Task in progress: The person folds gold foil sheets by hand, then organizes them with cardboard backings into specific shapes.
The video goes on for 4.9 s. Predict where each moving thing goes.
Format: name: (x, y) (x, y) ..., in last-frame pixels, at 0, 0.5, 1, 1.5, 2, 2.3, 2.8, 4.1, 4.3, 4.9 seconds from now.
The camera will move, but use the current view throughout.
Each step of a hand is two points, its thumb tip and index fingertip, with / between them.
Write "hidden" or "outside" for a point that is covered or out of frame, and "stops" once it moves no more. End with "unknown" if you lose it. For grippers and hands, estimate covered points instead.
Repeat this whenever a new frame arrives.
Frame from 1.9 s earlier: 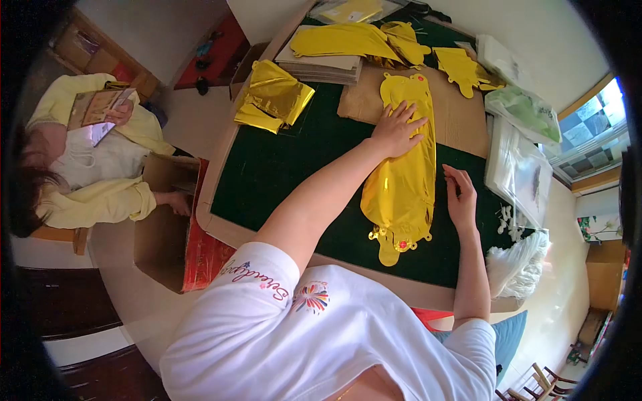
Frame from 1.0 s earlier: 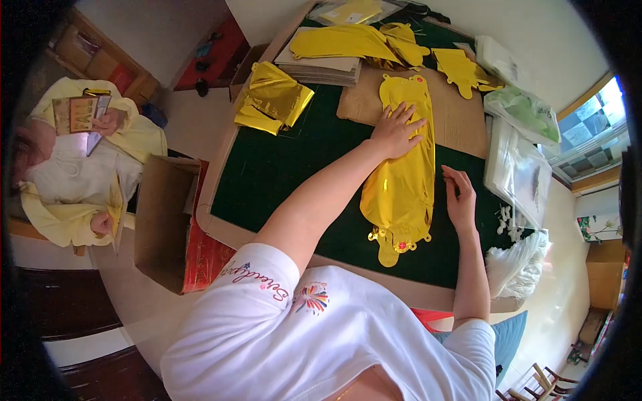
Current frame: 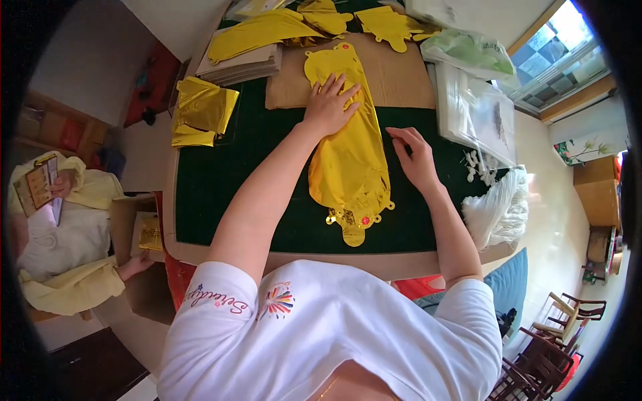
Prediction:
right hand: (398, 142)/(391, 131) (396, 142)/(389, 131) (396, 142)/(388, 131) (395, 140)/(387, 129) (396, 141)/(388, 130) (397, 141)/(389, 130) (394, 139)/(385, 130) (412, 129)/(407, 118) (419, 127)/(415, 116) (418, 128)/(415, 116)

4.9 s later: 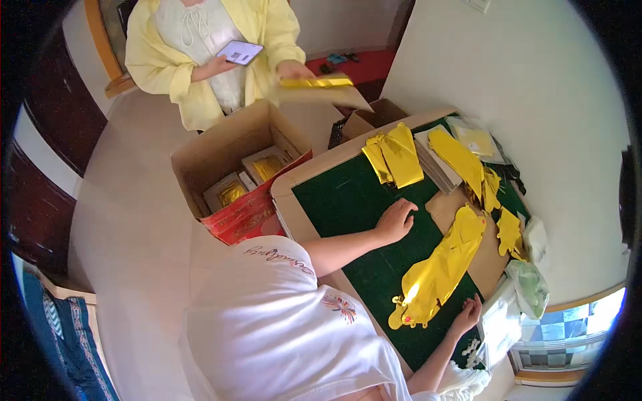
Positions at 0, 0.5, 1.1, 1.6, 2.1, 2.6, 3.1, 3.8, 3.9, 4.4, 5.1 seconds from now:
left hand: (410, 217)/(414, 209) (403, 254)/(408, 255) (393, 260)/(398, 261) (392, 261)/(396, 261) (398, 260)/(403, 260) (437, 236)/(441, 233) (437, 204)/(432, 205) (429, 217)/(427, 220) (425, 223)/(425, 226) (423, 221)/(421, 224) (420, 218)/(420, 221)

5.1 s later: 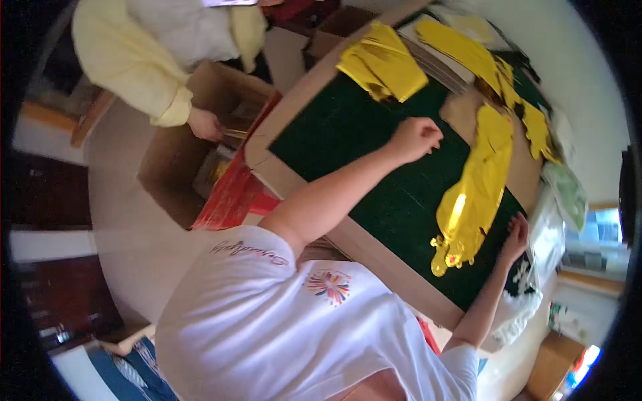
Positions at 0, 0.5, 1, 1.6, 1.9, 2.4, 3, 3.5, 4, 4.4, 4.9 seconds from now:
left hand: (440, 135)/(440, 138) (441, 194)/(441, 190) (362, 206)/(366, 182) (401, 239)/(405, 233) (458, 229)/(455, 226) (456, 215)/(454, 211) (455, 211)/(454, 207) (455, 210)/(454, 207) (458, 197)/(454, 195) (461, 188)/(447, 189) (459, 190)/(449, 191)

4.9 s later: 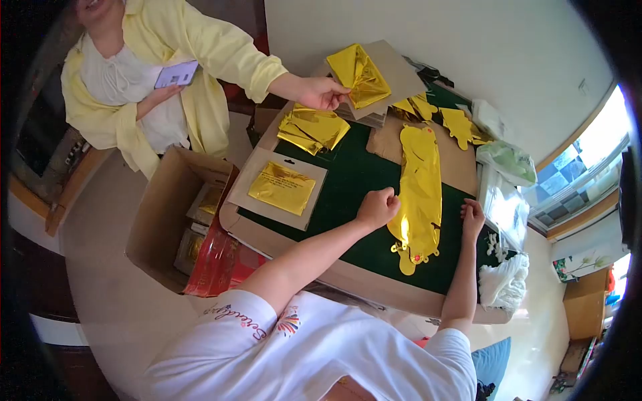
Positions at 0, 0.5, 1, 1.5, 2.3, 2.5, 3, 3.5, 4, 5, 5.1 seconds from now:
right hand: (469, 203)/(465, 199) (468, 201)/(464, 198) (461, 204)/(457, 203) (458, 206)/(454, 203) stops

